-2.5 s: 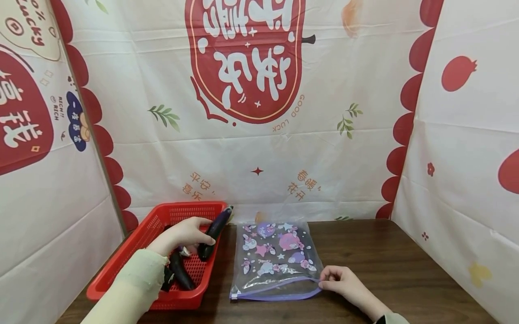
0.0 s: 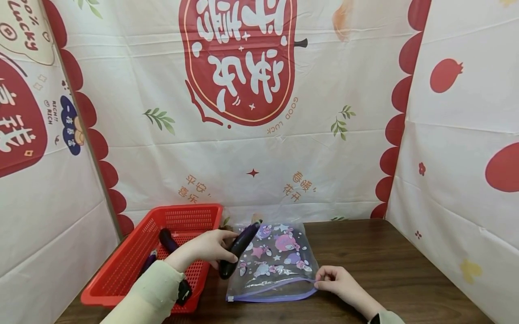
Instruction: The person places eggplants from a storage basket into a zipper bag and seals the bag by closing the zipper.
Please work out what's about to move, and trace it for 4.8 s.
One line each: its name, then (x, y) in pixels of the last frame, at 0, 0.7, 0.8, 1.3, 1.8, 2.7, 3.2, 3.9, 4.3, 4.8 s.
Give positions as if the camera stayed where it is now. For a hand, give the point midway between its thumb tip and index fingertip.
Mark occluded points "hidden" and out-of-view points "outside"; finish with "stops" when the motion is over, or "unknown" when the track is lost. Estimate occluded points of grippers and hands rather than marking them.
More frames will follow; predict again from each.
dark purple eggplant: (239, 248) (248, 263) (250, 266) (256, 280) (262, 290) (267, 302) (273, 303) (277, 297) (278, 293) (280, 293)
left hand: (246, 249) (256, 262) (259, 265) (264, 277) (269, 290) (276, 304) (279, 306) (284, 300) (284, 294) (290, 296)

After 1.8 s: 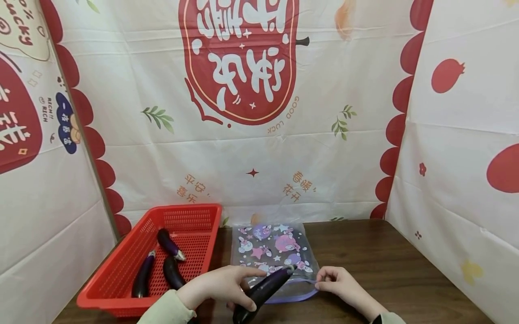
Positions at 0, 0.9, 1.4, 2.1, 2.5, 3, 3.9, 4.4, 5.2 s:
dark purple eggplant: (263, 292) (268, 304) (274, 304) (278, 298) (278, 294) (281, 294) (279, 293) stops
left hand: (270, 291) (277, 306) (280, 308) (285, 301) (285, 295) (291, 298) (287, 289) (286, 289) (284, 285)

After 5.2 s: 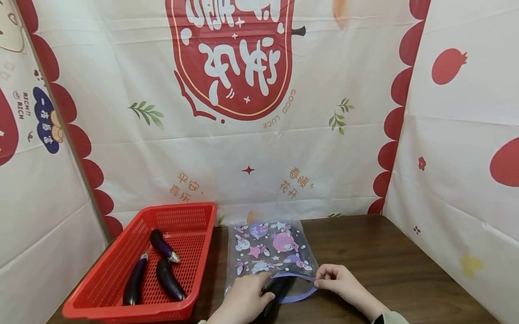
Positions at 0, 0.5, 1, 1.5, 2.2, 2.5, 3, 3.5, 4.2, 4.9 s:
dark purple eggplant: (278, 291) (277, 289) (280, 286) (276, 290) (278, 285) (282, 278) (286, 273) (291, 266) stops
left hand: (282, 286) (283, 284) (283, 296) (279, 304) (286, 296) (288, 290) (292, 283) (298, 279) (300, 277) (296, 287)

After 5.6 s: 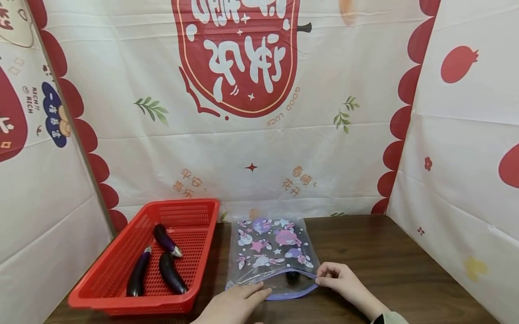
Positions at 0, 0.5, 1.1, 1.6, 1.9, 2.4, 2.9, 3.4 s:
left hand: (279, 309) (250, 299) (223, 279) (210, 258) (204, 248) (195, 236) (192, 237) (189, 233)

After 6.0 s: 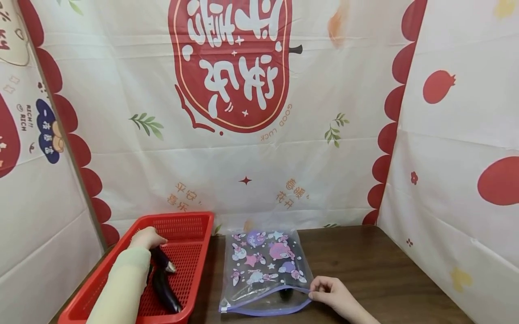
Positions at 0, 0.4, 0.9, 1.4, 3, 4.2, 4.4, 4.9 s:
left hand: (170, 242) (171, 246) (171, 249) (174, 252) unknown

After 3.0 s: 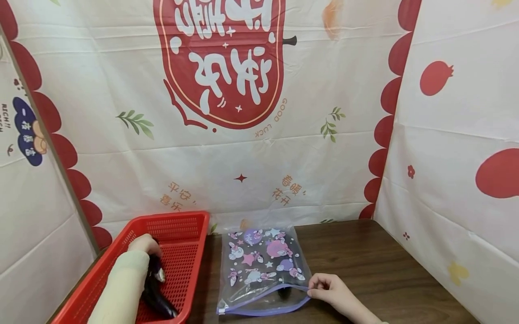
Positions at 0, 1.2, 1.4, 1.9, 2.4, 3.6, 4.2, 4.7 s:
dark purple eggplant: hidden (149, 253) (149, 253) (148, 258) (145, 258) (153, 259) (159, 261) (163, 259)

